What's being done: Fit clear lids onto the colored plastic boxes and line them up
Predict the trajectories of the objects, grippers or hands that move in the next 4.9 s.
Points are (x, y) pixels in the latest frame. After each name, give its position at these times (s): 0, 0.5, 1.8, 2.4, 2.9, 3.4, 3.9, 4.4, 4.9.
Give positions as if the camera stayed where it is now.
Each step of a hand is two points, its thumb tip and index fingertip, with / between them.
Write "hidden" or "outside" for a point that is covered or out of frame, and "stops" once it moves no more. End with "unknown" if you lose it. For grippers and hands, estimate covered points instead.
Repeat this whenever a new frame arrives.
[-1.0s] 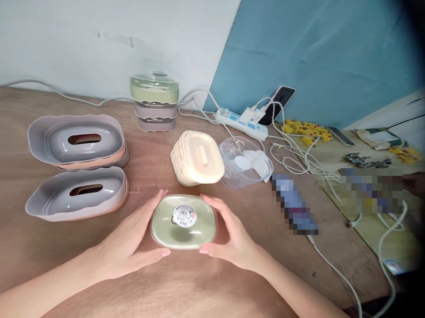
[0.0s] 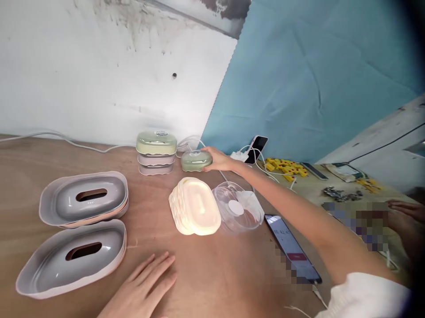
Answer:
cream oval insert: (200, 204) (200, 204) outside (181, 303) (188, 311) (191, 297) (185, 295) (183, 286) (185, 286)
gray slotted box shell: (74, 255) (74, 255) (74, 255) (82, 249) (158, 293) (188, 293) (183, 296) (180, 288) (182, 288)
clear lid with sticker: (239, 205) (239, 205) (239, 205) (239, 205) (239, 205) (239, 205) (239, 205) (239, 205) (240, 214)
left hand: (165, 315)/(178, 277) (158, 300)/(178, 277) outside (100, 280)/(108, 268) outside outside/(164, 290) outside/(166, 259) (159, 315)/(169, 254) (159, 312)/(169, 254)
right hand: (203, 169)/(201, 149) (209, 169)/(208, 149) outside/(230, 314) outside/(191, 312) outside/(210, 314) outside/(226, 271) outside/(203, 259) (241, 260)/(240, 248) (264, 224)/(256, 227)

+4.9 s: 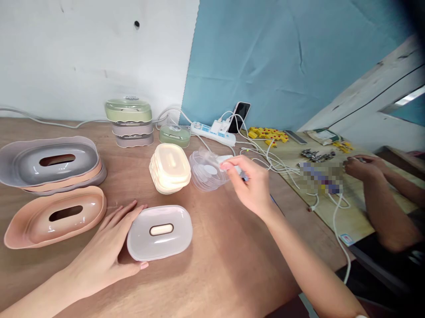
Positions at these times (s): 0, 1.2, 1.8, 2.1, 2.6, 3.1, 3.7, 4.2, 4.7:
cream oval insert: (161, 230) (153, 233) (153, 234) (169, 239) hidden hidden hidden hidden hidden
gray slotted box shell: (160, 232) (156, 233) (155, 237) (171, 242) (174, 124) (175, 130) stops
clear lid with sticker: (212, 167) (159, 229) (157, 233) (173, 238) (174, 119) (176, 123) stops
cream oval insert: (173, 163) (173, 163) (173, 163) (173, 163) (173, 163) (172, 164) (168, 164) (150, 237) (159, 243)
pink slotted box shell: (58, 217) (58, 217) (58, 217) (58, 217) (58, 217) (58, 217) (58, 217) (62, 211) (137, 216)
left hand: (141, 252)/(145, 207) (141, 258)/(138, 202) (137, 256)/(142, 208) (138, 276)/(126, 198) (133, 252)/(141, 215) (125, 250)/(143, 236) (126, 254)/(144, 238) (93, 213)/(81, 215) (99, 229)/(107, 222)
right hand: (226, 166)/(221, 171) (168, 217)/(156, 212) (159, 273)/(154, 215) (180, 274)/(167, 217) (171, 129)/(175, 108) (159, 145)/(158, 139) (174, 177)/(168, 185) (177, 262)/(163, 267) (154, 307)/(181, 217)

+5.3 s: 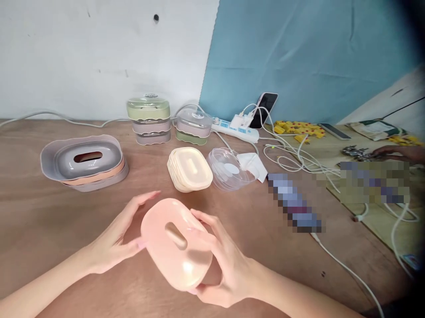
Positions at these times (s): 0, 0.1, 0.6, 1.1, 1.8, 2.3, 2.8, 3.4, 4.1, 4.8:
pink slotted box shell: (176, 244) (174, 246) (175, 235) (173, 236) (177, 239) (179, 233) (180, 233) (177, 234) (171, 231) (170, 235)
clear lid with sticker: (230, 167) (230, 167) (230, 167) (230, 167) (232, 166) (223, 218) (183, 231) (178, 231) (172, 227) (171, 231)
left hand: (152, 233)/(158, 197) (155, 257)/(164, 201) (162, 259)/(162, 204) (158, 264)/(159, 210) (156, 260)/(166, 211) (158, 251)/(166, 210) (161, 255)/(166, 209) (155, 253)/(158, 202) (151, 252)/(159, 208) (151, 252)/(159, 213)
right hand: (196, 282)/(187, 230) (200, 281)/(183, 232) (193, 273)/(194, 208) (199, 263)/(192, 206) (244, 186)/(241, 173) (274, 212)/(259, 225) (212, 208)/(216, 232) (207, 222)/(205, 208) (193, 257)/(192, 212) (193, 264)/(194, 228)

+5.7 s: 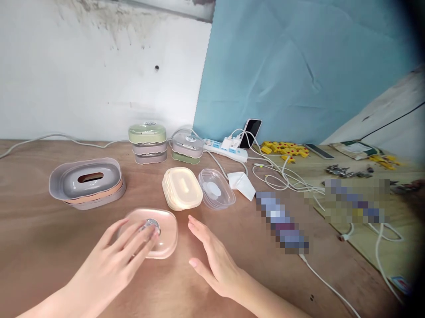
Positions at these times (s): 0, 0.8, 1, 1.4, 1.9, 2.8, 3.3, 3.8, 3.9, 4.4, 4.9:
pink slotted box shell: (149, 234) (140, 192) (144, 183) (144, 173) stops
clear lid with sticker: (149, 231) (140, 186) (144, 178) (145, 168) stops
cream oval insert: (183, 186) (183, 186) (185, 183) (184, 185) (184, 186) (166, 243) (156, 234) (154, 230) (154, 233) (161, 242) (156, 238)
gray slotted box shell: (86, 178) (86, 178) (86, 178) (86, 178) (84, 176) (165, 231) (155, 238) (155, 234) (155, 237) (162, 248) (156, 245)
clear lid with sticker: (216, 188) (216, 188) (216, 188) (216, 188) (216, 188) (216, 188) (216, 188) (216, 188) (216, 188) (217, 188) (169, 233)
left hand: (130, 249)/(161, 239) (134, 202)/(147, 187) (141, 190)/(150, 176) (146, 180)/(151, 165) (118, 179)/(117, 170) (141, 223)/(146, 221) (140, 232)/(137, 206) (138, 229)/(144, 207) (140, 231)/(147, 208) (148, 278)/(155, 224) (151, 277)/(142, 212)
right hand: (192, 259)/(189, 226) (171, 212)/(164, 202) (180, 214)/(171, 201) (190, 212)/(182, 200) (192, 211)/(181, 205) (179, 264)/(175, 240) (179, 258)/(167, 250) (175, 256)/(167, 236) (180, 247)/(172, 232) (217, 205)/(207, 200) (198, 233)/(192, 225)

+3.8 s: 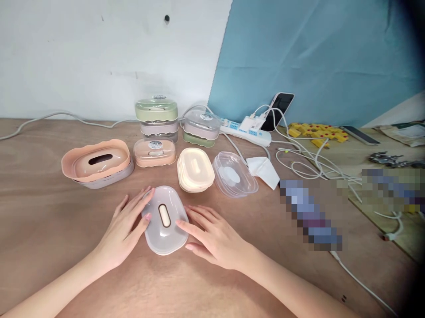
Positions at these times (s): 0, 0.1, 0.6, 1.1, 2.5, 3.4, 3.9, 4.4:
cream oval insert: (165, 216) (164, 218) (172, 229) (165, 224) hidden hidden hidden hidden
gray slotted box shell: (165, 220) (165, 222) (173, 234) (167, 230) (171, 227) (165, 229) (175, 228) (153, 146)
clear lid with sticker: (235, 173) (235, 173) (236, 174) (180, 220) (172, 222) (165, 225) (175, 225) (153, 138)
left hand: (148, 213)/(154, 191) (150, 216)/(156, 192) (159, 262)/(166, 209) (162, 260)/(152, 196) (162, 244)/(152, 199) (157, 251)/(152, 204) (166, 244)/(188, 198) (156, 150)/(151, 125)
right hand: (188, 244)/(179, 223) (194, 235)/(185, 219) (237, 192)/(225, 186) (216, 223)/(210, 215) (187, 252)/(193, 211) (186, 255)/(184, 217) (193, 254)/(205, 202) (206, 236)/(217, 199)

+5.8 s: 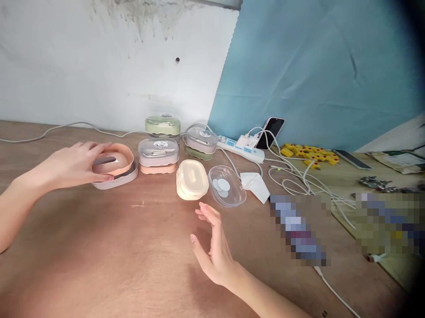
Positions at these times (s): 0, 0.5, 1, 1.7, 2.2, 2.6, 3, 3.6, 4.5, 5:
pink slotted box shell: hidden (166, 242) (167, 230) (162, 227) (168, 233) (169, 235) (168, 232) (169, 231) (169, 233) (169, 235)
cream oval insert: (193, 178) (193, 178) (193, 177) (164, 224) (169, 229) stops
right hand: (198, 236)/(202, 210) (192, 241)/(192, 213) (197, 210)/(199, 188) (185, 249)/(182, 214) (189, 255)/(182, 211) (189, 255)/(188, 226) (188, 253)/(188, 226) (186, 253)/(187, 225) (183, 259)/(185, 227) (184, 261)/(184, 229)

